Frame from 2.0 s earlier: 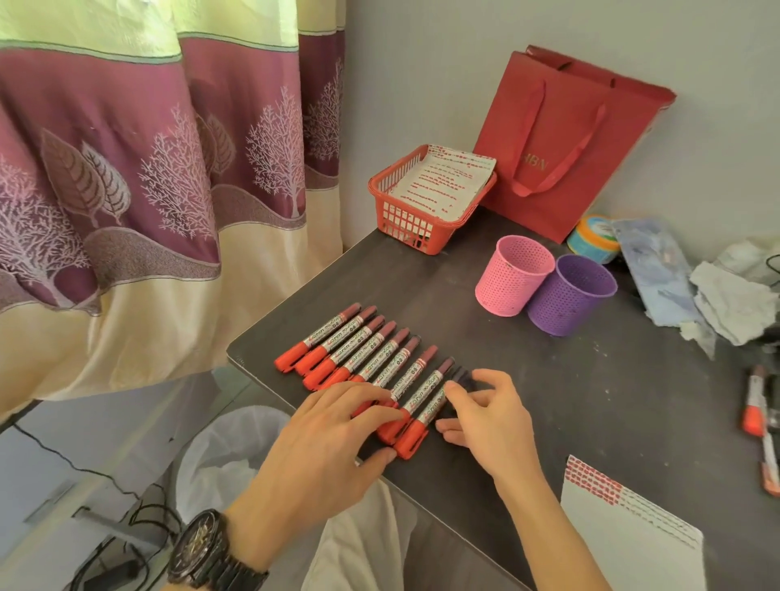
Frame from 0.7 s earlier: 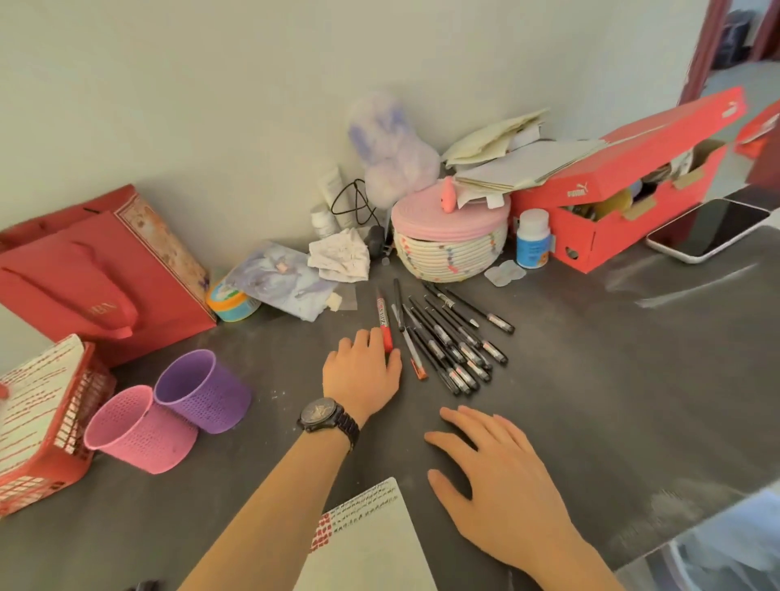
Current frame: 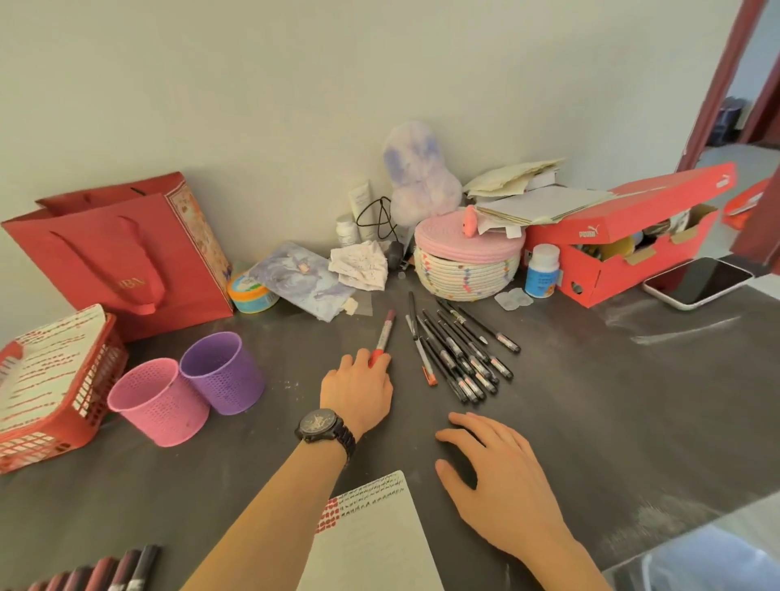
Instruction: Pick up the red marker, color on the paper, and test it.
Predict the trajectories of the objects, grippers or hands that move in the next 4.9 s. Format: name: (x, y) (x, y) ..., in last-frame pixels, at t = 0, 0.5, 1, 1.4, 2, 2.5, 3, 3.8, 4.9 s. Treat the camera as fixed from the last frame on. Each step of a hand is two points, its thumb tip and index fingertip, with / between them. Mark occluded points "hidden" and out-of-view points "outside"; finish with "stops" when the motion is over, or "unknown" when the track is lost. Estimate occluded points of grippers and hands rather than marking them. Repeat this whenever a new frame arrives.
red marker: (384, 336) (337, 389) (330, 527) outside (474, 447) (397, 468) (385, 471) stops
left hand: (387, 371)/(385, 352) (314, 409)/(324, 402) (269, 560)/(306, 573) outside outside (328, 554)/(311, 519) (323, 543)/(304, 523) stops
right hand: (437, 461)/(433, 430) (441, 456)/(439, 437) (316, 489)/(296, 511) (360, 490)/(382, 562) (466, 378)/(482, 426) (361, 443)/(357, 467) (351, 471)/(363, 495) (349, 477)/(363, 501) (353, 477)/(365, 502)

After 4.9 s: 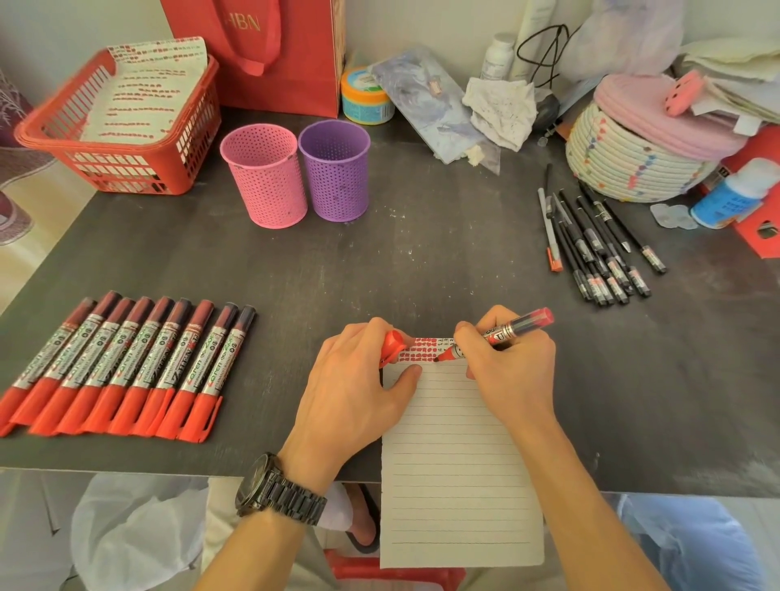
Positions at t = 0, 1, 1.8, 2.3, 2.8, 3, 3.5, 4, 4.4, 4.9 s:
red marker: (496, 336) (530, 361) (479, 375) (461, 380) (446, 382) (419, 383) (430, 478) (424, 473) (384, 442) (276, 377)
left hand: (419, 366)/(404, 343) (410, 359)/(392, 371) (398, 382)/(400, 374) (393, 395)/(399, 383) (399, 365)/(413, 334) (360, 326)/(392, 254) (452, 313)/(407, 386) (402, 353)/(430, 418) (303, 452)/(318, 480) (179, 404)/(199, 381)
right hand: (463, 325)/(472, 351) (547, 343)/(523, 359) (506, 361)/(483, 366) (482, 368)/(466, 363) (478, 394)/(441, 385) (442, 398)/(399, 412) (473, 507)/(416, 540) (447, 493)/(426, 519) (388, 448)/(414, 411) (272, 348)/(286, 310)

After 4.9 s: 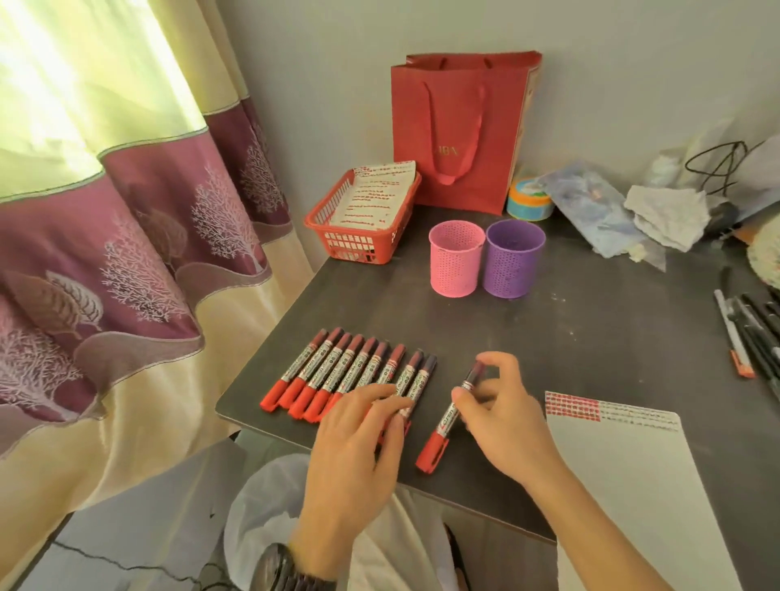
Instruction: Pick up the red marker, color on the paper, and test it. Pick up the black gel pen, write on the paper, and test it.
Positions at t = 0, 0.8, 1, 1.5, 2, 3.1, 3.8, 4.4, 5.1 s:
red marker: (450, 417) (427, 405) (423, 406) stops
black gel pen: (726, 292) (726, 292) (726, 292) (726, 292) (726, 292) (707, 285) (654, 361) (654, 387) (749, 410)
left hand: (397, 415)/(407, 402) (411, 437)/(409, 413) (406, 436)/(403, 413) (415, 427)/(410, 395) (629, 388)/(630, 358) (684, 293)/(698, 294) (604, 374)/(621, 365) (637, 375)/(566, 427) (605, 428)/(596, 393)
right hand: (454, 391)/(470, 362) (434, 376)/(444, 352) (430, 376)/(444, 351) (513, 378)/(516, 360) (758, 456)/(747, 452) (728, 468)/(735, 444) (639, 366)/(626, 369) (632, 370)/(607, 412) (700, 390)/(689, 390)

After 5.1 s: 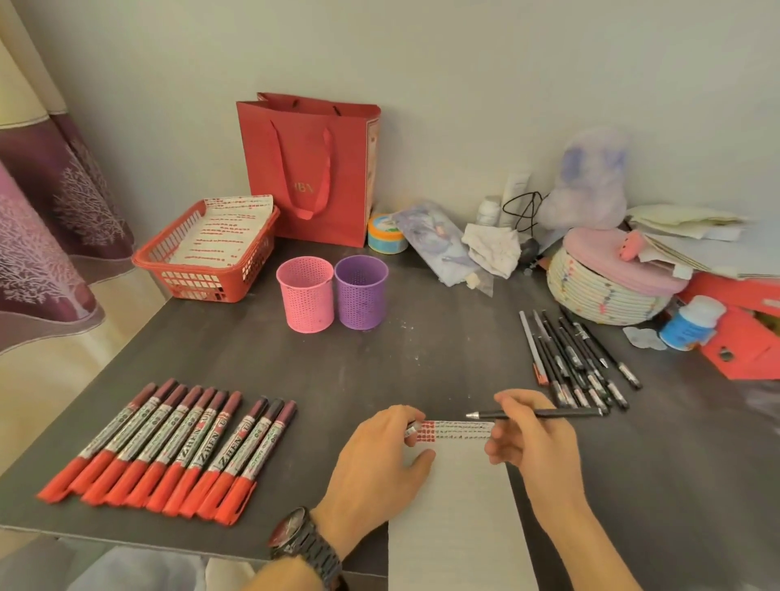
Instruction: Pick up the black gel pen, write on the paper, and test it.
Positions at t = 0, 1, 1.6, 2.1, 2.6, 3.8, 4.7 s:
black gel pen: (536, 413) (486, 417) (485, 418) (487, 417) (534, 428) (500, 445) (484, 445)
left hand: (435, 449)/(428, 415) (432, 452)/(423, 424) (435, 451)/(425, 420) (430, 452)/(420, 432) (432, 447)/(429, 417) (436, 452)/(442, 425) (444, 463)/(450, 440)
right hand: (501, 402)/(491, 404) (457, 411)/(468, 435) (458, 411)/(467, 434) (460, 413)/(471, 435) (511, 402)/(495, 419) (486, 437)/(480, 440) (452, 446)/(453, 442)

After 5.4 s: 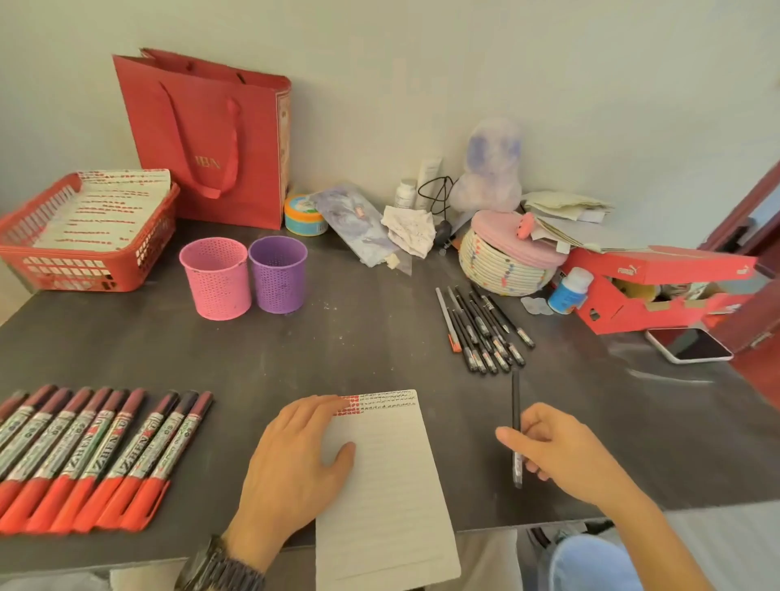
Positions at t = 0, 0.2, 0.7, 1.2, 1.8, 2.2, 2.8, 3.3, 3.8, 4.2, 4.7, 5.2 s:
black gel pen: (517, 429) (509, 437) (507, 448) stops
white pen with orange cap: (447, 320) (447, 320) (447, 320) (447, 320) (443, 315) (442, 313) (410, 411) (400, 418) (398, 418) (402, 416) (422, 375) (424, 376)
left hand: (349, 448)/(346, 405) (350, 444)/(347, 408) (350, 443)/(347, 407) (352, 437)/(347, 396) (349, 435)/(346, 393) (349, 434)/(346, 392) (344, 440)/(353, 410) (363, 429)/(332, 472) (358, 432)/(342, 447) (374, 442)/(326, 463) (346, 442)/(328, 436) (340, 437)/(326, 435)
right hand: (497, 433)/(521, 442) (494, 442)/(510, 435) (496, 448)/(507, 436) (470, 369)/(478, 363) (446, 329)/(459, 327) (442, 327)/(461, 333) (372, 416)/(370, 414) (375, 416)/(368, 438) (370, 417)/(358, 432) (382, 411)/(366, 426) (384, 355)/(392, 388) (385, 373)/(395, 396)

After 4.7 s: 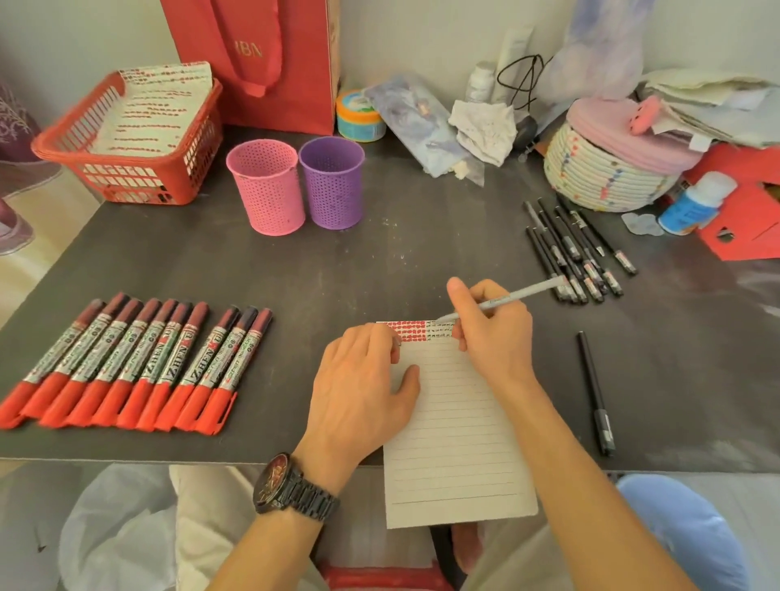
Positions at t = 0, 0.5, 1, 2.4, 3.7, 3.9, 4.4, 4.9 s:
white pen with orange cap: (500, 301) (502, 302) (495, 304) (523, 341) (465, 337) (463, 335) (612, 377) outside
left hand: (410, 368)/(392, 361) (403, 363)/(389, 360) (399, 360)/(388, 360) (401, 345)/(404, 352) (422, 367)/(431, 349) (422, 367)/(430, 351) (414, 380)/(425, 364) (643, 396)/(655, 371)
right hand: (455, 277)/(463, 315) (454, 297)/(465, 323) (452, 304)/(464, 325) (468, 319)/(463, 333) (431, 341)/(428, 339) (443, 326)/(435, 332) (663, 385)/(649, 389) outside

